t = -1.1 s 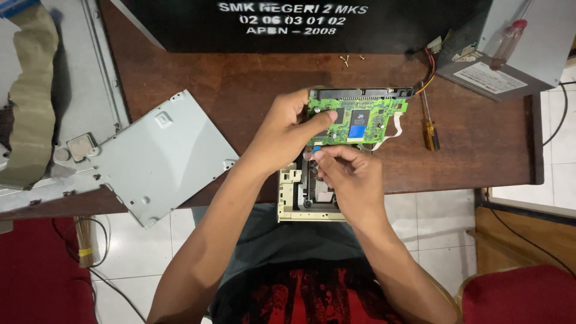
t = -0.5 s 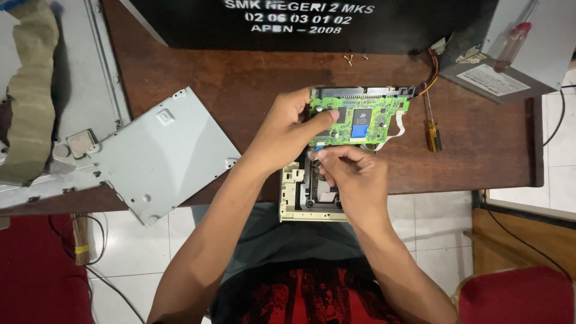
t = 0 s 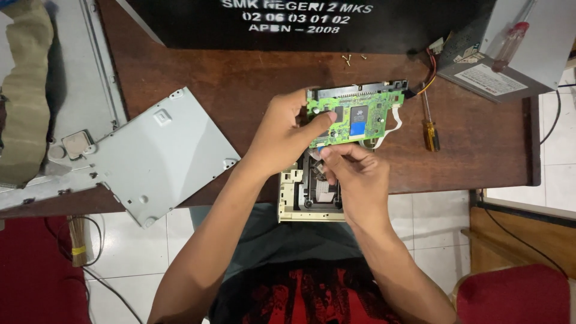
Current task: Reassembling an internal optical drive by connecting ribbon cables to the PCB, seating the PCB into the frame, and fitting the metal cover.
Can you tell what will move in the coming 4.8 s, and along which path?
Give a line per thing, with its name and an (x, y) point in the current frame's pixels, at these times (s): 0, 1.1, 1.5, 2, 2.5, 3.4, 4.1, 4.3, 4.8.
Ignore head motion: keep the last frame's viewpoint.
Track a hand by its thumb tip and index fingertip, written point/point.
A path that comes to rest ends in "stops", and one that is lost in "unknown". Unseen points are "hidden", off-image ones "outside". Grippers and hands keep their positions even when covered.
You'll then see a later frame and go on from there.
green circuit board: (355, 115) (356, 111) (349, 120) (348, 128) (344, 132) (337, 191) (329, 200) (331, 195) (331, 193)
blue-tipped white ribbon cable: (317, 153) (319, 151) (299, 148) stops
left hand: (330, 116)/(340, 104) (330, 114)/(339, 104) (326, 118)/(340, 107) (319, 128)/(335, 116) (313, 142)/(325, 132) (294, 187)/(320, 187) (303, 229)/(313, 202) (310, 223)/(312, 200) (308, 218)/(315, 196)
right hand: (323, 150)/(323, 154) (332, 158)/(330, 155) (411, 136)/(402, 131) (386, 132)/(381, 136) (380, 130)/(378, 135) (423, 168)/(404, 160) (305, 178)/(301, 172) (313, 176)/(306, 174) (344, 164)/(330, 141)

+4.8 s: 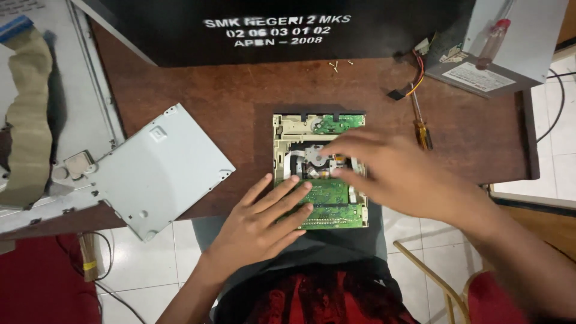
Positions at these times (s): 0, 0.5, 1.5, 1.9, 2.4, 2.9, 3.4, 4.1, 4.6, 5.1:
gray metal drive cover: (162, 171) (162, 171) (126, 249) (345, 187) (334, 180) (356, 265) (317, 194) (329, 180) stops
left hand: (306, 229)/(311, 207) (274, 232)/(257, 195) (122, 268)/(136, 234) (297, 203)/(290, 178) (295, 215)/(284, 184) (320, 284)/(333, 271) (291, 236)/(278, 202) (311, 221)/(299, 187) (310, 220)/(300, 188) (308, 220)/(304, 210)
right hand: (336, 176)/(321, 154) (406, 183)/(401, 164) (416, 209)/(419, 183) (377, 206)/(383, 171) (367, 190)/(384, 153) (381, 248)/(373, 206) (351, 271)/(350, 199) (369, 253)/(359, 184) (367, 247)/(355, 186) (366, 245)/(357, 182)

